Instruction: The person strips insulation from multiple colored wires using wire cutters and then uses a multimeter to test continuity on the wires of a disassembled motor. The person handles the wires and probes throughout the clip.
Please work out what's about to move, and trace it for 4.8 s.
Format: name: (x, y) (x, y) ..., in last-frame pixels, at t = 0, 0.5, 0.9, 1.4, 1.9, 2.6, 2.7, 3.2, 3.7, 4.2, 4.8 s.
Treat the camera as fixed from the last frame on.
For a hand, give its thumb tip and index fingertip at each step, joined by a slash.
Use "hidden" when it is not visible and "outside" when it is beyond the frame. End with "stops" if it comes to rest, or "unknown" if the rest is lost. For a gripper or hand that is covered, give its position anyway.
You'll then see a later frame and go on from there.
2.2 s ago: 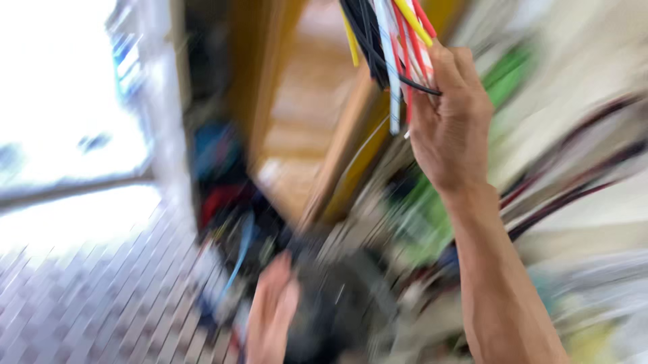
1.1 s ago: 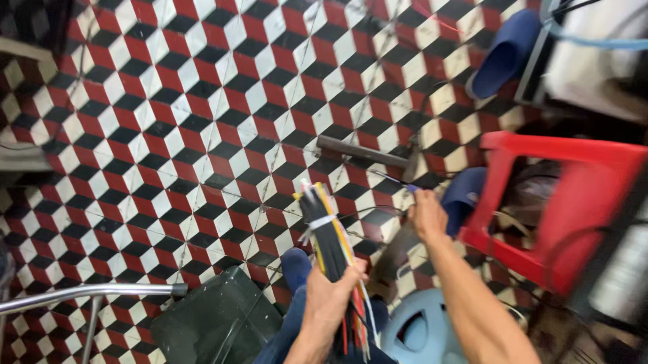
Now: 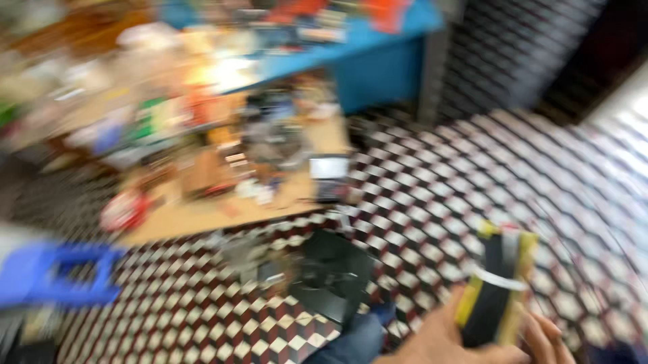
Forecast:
bundle of colored sleeving tubes: (493, 301) (103, 275) (86, 264) (86, 211) (101, 175) (231, 158) stops
purple-handled screwdriver: (361, 289) (263, 277) (167, 266) (174, 177) (193, 169) stops
small orange-handled pliers: hidden hidden (262, 147) (262, 147) (262, 147) (262, 147) (275, 142) (274, 154) (285, 163) stops
left hand: (496, 352)/(484, 300) (41, 306)/(86, 273) (41, 251)/(59, 247) (47, 197)/(66, 198) (80, 163)/(92, 163) (209, 150)/(213, 156) (205, 149)/(209, 155) (204, 132)/(204, 126) (205, 136)/(205, 132) (194, 145)/(195, 137) (186, 170)/(187, 164)
right hand: (529, 303)/(520, 294) (261, 284)/(261, 287) (152, 252)/(163, 242) (171, 182)/(173, 182) (185, 177)/(199, 170) (277, 156)/(286, 150) (280, 148)/(289, 141) (263, 156)/(268, 157) (302, 175)/(309, 175) (260, 154)/(270, 149) (245, 168)/(251, 150)

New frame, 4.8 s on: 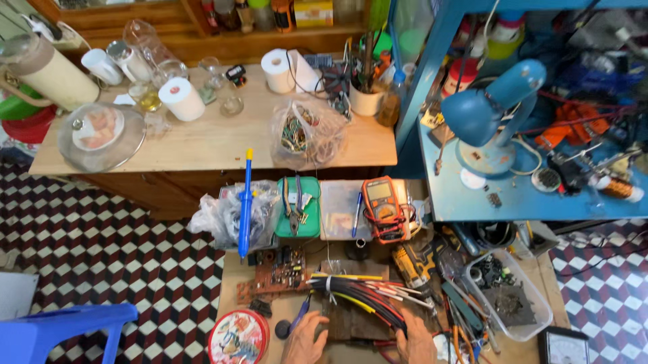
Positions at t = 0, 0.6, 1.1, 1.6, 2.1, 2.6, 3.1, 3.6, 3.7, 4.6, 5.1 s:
cream cup of tools: (366, 97) (366, 97) (355, 104) (363, 105) (373, 133) (371, 143) (363, 143) (380, 145) (382, 146) stops
plastic bottle with blue cap: (391, 101) (391, 101) (382, 93) (384, 110) (404, 128) (401, 119) (386, 108) (384, 78) (384, 78) hidden hidden
left hand: (325, 332)/(325, 319) (366, 128)/(362, 113) (363, 121)/(361, 109) (364, 116)/(363, 107) (369, 143)/(367, 144) (367, 159)/(366, 159) (359, 167)/(358, 161) (374, 159)/(372, 152) (374, 159)/(372, 152) (320, 300)/(318, 303) (322, 350)/(321, 340)
right hand: (395, 330)/(404, 304) (384, 161)/(387, 156) (375, 94)/(391, 75) (381, 110)/(392, 106) (403, 132)/(412, 125) (397, 118)/(406, 113) (384, 114)/(395, 101) (389, 146)/(400, 131) (391, 155)/(402, 138) outside outside

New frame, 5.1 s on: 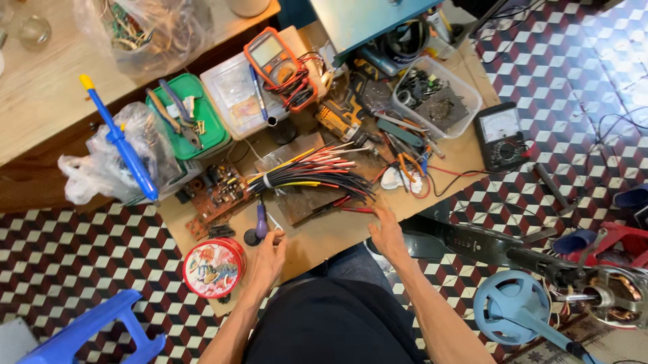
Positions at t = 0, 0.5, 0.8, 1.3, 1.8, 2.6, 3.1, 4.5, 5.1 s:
yellow and black cordless drill: (344, 118) (344, 118) (344, 118) (344, 118) (344, 118) (344, 118) (334, 124) (264, 229) (201, 265)
flat dark green tool: (401, 134) (401, 134) (384, 137) (399, 153) (413, 154) stops
left hand: (285, 240)/(282, 233) (304, 215)/(301, 201) (304, 192)/(298, 176) (307, 185)/(300, 165) (309, 185)/(300, 164) (307, 189)/(296, 163) (310, 228)/(290, 210) (280, 261)/(275, 241) (195, 274)/(201, 263)
right hand: (371, 225)/(377, 208) (401, 169)/(405, 158) (391, 162)/(390, 144) (418, 162)/(423, 155) (420, 137)/(419, 131) (387, 106)/(394, 101) (337, 101)/(364, 99) (253, 210)/(274, 192) (258, 244)/(261, 226)

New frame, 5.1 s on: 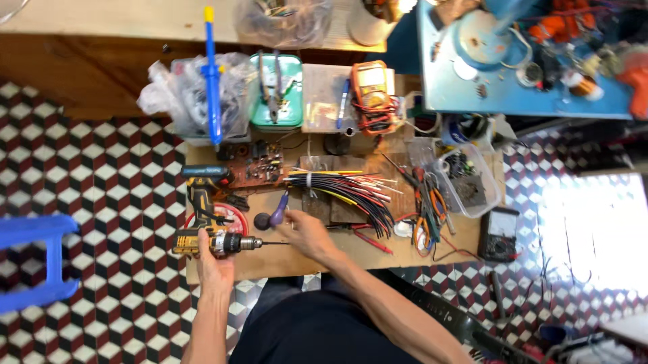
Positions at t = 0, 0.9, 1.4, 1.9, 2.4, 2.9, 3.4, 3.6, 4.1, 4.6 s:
yellow and black cordless drill: (206, 227) (225, 219) stops
red-handled scissors: hidden hidden hidden hidden (495, 138) (520, 131) (449, 204) (412, 220) (431, 240) (446, 238)
left hand: (200, 233)/(206, 225) (287, 220)/(291, 221) (365, 198)/(362, 170) (340, 223)/(333, 189) (347, 219)/(339, 188) (374, 191)/(367, 158) (454, 207)/(445, 202) (415, 202)/(413, 209) (376, 182)/(374, 181) (378, 181)/(377, 178)
right hand: (278, 228)/(283, 213) (407, 210)/(404, 209) (495, 126)/(493, 126) (470, 133)/(470, 125) (490, 149)/(489, 148) (532, 160)/(525, 167) (499, 197)/(492, 199) (421, 241)/(430, 227) (415, 244)/(423, 255) (431, 238)/(426, 242)

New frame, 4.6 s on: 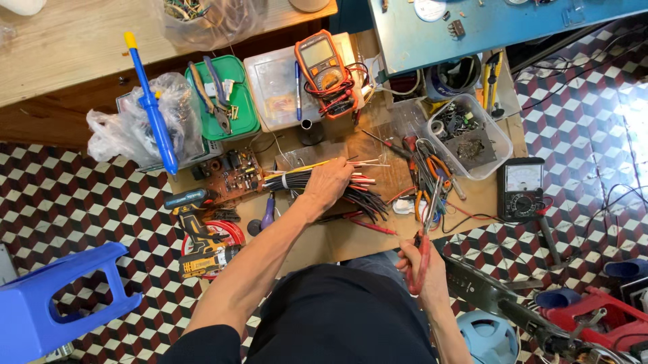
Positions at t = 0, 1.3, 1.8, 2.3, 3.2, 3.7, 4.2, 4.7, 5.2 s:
bundle of colored sleeving tubes: (319, 181) (319, 181) (319, 181) (319, 181) (331, 172) (329, 182) (331, 190) (323, 189) (318, 183)
red-handled scissors: (424, 238) (389, 190) (387, 180) (462, 203) (445, 205) (424, 192) (410, 187) (408, 193) (392, 200)
left hand: (347, 176)/(346, 173) (352, 149)/(353, 139) (354, 149)/(354, 145) (365, 150)/(355, 138) (370, 182)/(371, 185) (356, 199)/(363, 200) (352, 213)/(360, 207) (350, 211)/(357, 207) (354, 216)/(360, 211)
right hand: (404, 241)/(404, 243) (375, 203)/(400, 205) (374, 194)/(400, 193) (443, 210)/(446, 227) (417, 214)/(425, 207) (398, 198)/(407, 189) (378, 202)/(383, 192) (377, 205)/(388, 198) (366, 207)/(378, 196)

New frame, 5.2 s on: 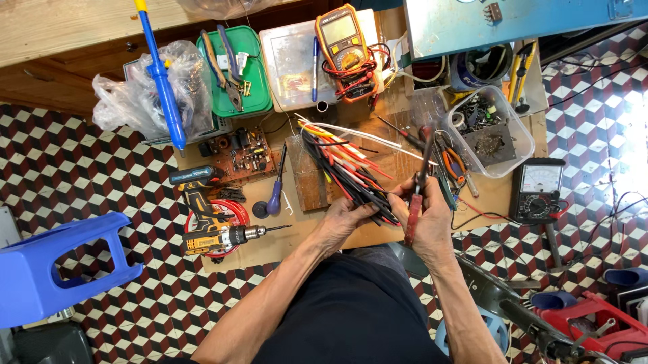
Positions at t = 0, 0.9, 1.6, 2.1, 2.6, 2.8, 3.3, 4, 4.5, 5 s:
red-handled scissors: (418, 192) (438, 179) (455, 152) (404, 168) (404, 169) (406, 177) (407, 182) (406, 185) (398, 174) (403, 176)
short thin black tube: hidden hidden (398, 157) (375, 122) (375, 127) (377, 132) (368, 144) (354, 132) (362, 138) (356, 153)
left hand: (373, 204)/(380, 200) (372, 180)/(365, 179) (381, 153)/(383, 142) (366, 133)/(369, 131) (367, 136)/(368, 133) (370, 137)/(370, 132) (378, 139)/(377, 136) (351, 118)/(364, 120) (363, 124)/(373, 127) (367, 128)/(372, 135)
right hand: (390, 197)/(403, 187) (410, 185)/(422, 182) (420, 158)/(431, 161) (400, 180)/(418, 186) (395, 185)/(420, 187) (390, 191)/(414, 196) (402, 194)/(424, 191) (396, 200)/(427, 200) (397, 182)/(423, 191) (397, 189)/(428, 197)

